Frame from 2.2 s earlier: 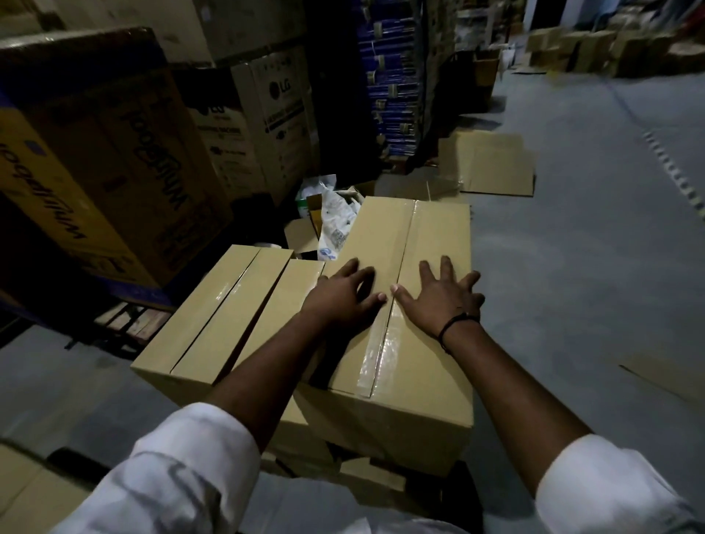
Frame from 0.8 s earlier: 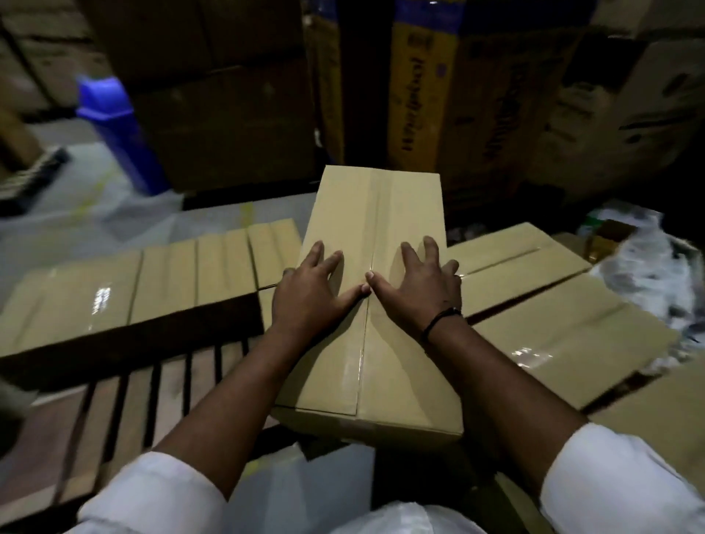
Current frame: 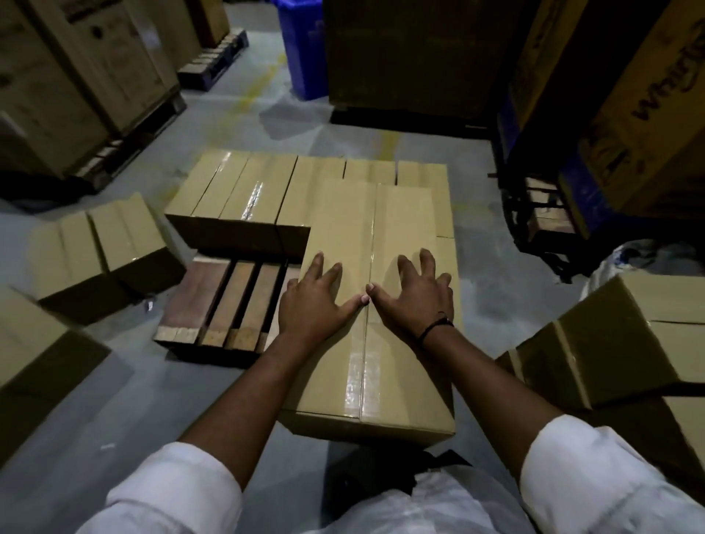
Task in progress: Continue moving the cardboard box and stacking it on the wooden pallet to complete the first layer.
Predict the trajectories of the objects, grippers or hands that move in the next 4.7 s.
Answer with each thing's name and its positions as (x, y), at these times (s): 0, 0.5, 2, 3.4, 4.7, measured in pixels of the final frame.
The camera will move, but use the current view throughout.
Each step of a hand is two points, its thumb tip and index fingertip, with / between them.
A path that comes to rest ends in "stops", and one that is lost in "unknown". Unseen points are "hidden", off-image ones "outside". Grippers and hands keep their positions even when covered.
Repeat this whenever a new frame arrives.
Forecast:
taped brown cardboard box: (369, 299) (357, 305) (359, 298) (356, 283) (365, 287)
left hand: (368, 295)/(337, 262) (358, 279)/(337, 262) (337, 339)/(338, 307) (333, 324)/(340, 301) outside/(668, 489)
right hand: (370, 284)/(401, 257) (362, 273)/(381, 258) (354, 350)/(376, 315) (355, 328)/(375, 305) outside

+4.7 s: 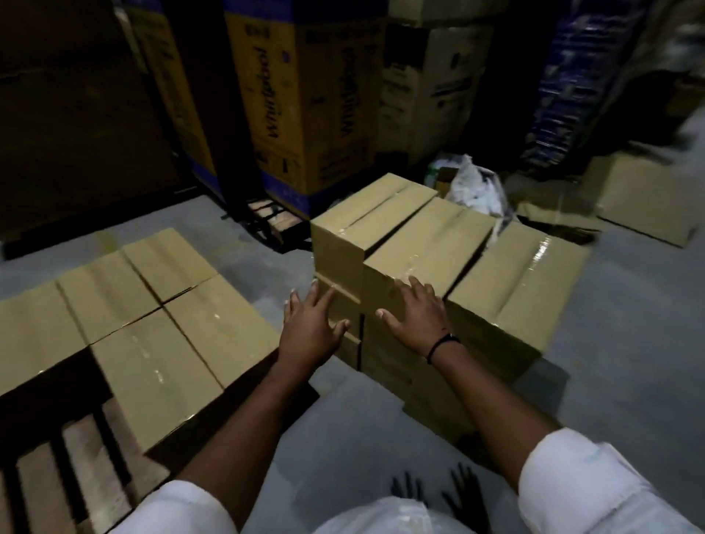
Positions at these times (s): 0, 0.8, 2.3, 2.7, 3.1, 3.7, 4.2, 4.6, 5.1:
taped brown cardboard box: (518, 286) (518, 286) (522, 276) (534, 262) (535, 236) (482, 231) (380, 291) (221, 374) outside
left hand: (355, 318)/(339, 284) (464, 292)/(460, 262) (517, 279)/(517, 256) (537, 255)/(529, 234) (536, 230)/(528, 209) (491, 223)/(463, 192) (381, 285)/(342, 257) (207, 375)/(153, 352) outside
right hand: (385, 311)/(404, 282) (494, 306)/(515, 293) (527, 279)/(549, 272) (542, 251)/(572, 252) (541, 219)/(581, 214) (487, 210)/(513, 191) (372, 268)/(391, 237) (196, 348)/(221, 297) outside

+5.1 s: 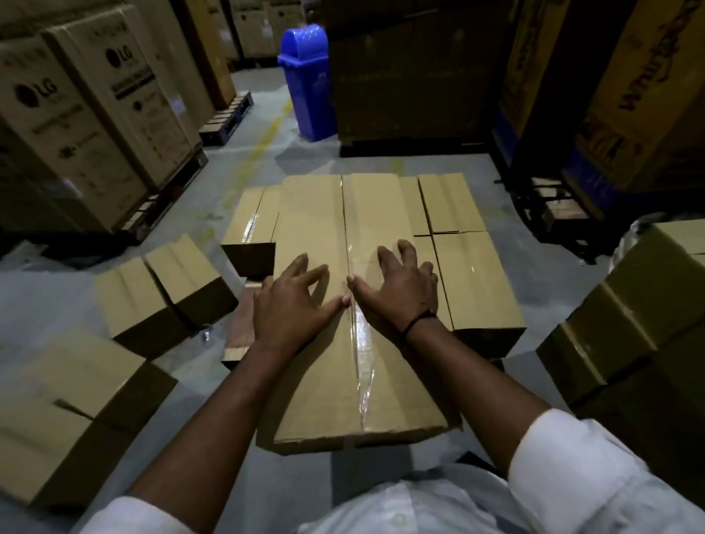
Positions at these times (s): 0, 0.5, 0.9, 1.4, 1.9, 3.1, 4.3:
taped brown cardboard box: (352, 303) (317, 279) (331, 253) (341, 282) (347, 283) (348, 280) (345, 274)
left hand: (351, 295)/(324, 263) (314, 261)/(297, 243) (329, 243)/(315, 232) (337, 286)/(329, 275) (339, 301)/(336, 282) (337, 306)/(333, 282) (336, 307)/(335, 289)
right hand: (352, 275)/(380, 249) (316, 252)/(338, 238) (334, 240)/(351, 230) (344, 282)/(356, 269) (351, 298)/(360, 281) (345, 326)/(366, 298) (347, 310)/(367, 293)

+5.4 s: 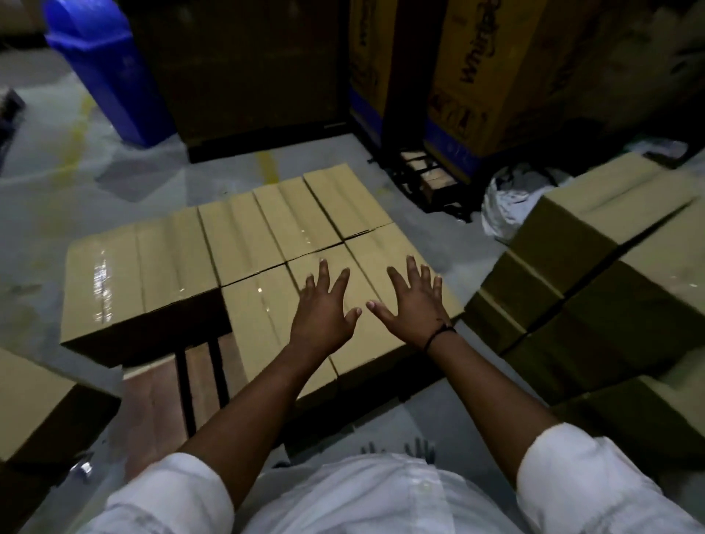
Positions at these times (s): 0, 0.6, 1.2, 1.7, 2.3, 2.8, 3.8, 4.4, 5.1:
taped brown cardboard box: (655, 286) (655, 286) (655, 286) (655, 286) (668, 279) (648, 290) (667, 299) outside (499, 210)
left hand: (359, 307)/(344, 267) (563, 332)/(556, 284) (632, 274)/(627, 236) (636, 253)/(641, 222) (649, 264)/(656, 251) (679, 263)/(684, 246) outside outside (631, 182)/(573, 145)
right hand: (371, 302)/(392, 268) (586, 320)/(617, 294) (663, 278)/(703, 266) (667, 266)/outside (682, 281)/outside (702, 269)/outside outside outside (615, 174)/(623, 139)

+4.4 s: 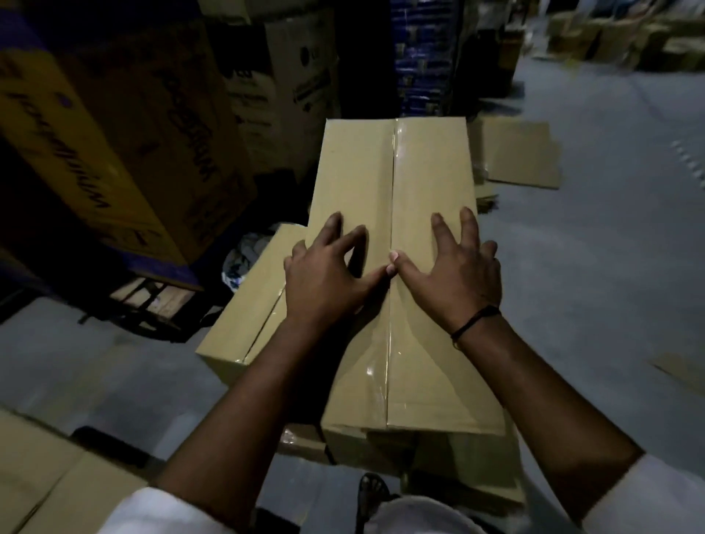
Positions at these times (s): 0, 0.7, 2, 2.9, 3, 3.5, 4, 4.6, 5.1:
taped brown cardboard box: (393, 270) outside hidden hidden hidden hidden outside outside outside
left hand: (394, 264)/(361, 224) outside unknown
right hand: (395, 251)/(438, 212) outside unknown

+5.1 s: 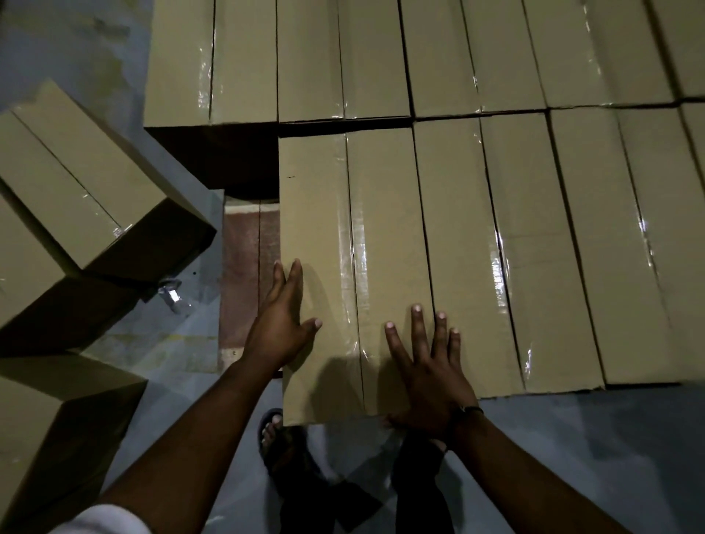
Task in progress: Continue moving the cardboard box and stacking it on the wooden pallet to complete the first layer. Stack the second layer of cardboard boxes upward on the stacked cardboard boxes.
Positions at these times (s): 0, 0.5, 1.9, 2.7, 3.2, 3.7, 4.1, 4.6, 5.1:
taped brown cardboard box: (356, 273) (353, 264) (176, 340) hidden hidden hidden hidden hidden hidden
left hand: (320, 318)/(291, 255) (319, 311)/(294, 247) outside unknown
right hand: (380, 419)/(396, 320) (384, 412)/(405, 312) outside/(42, 393) unknown

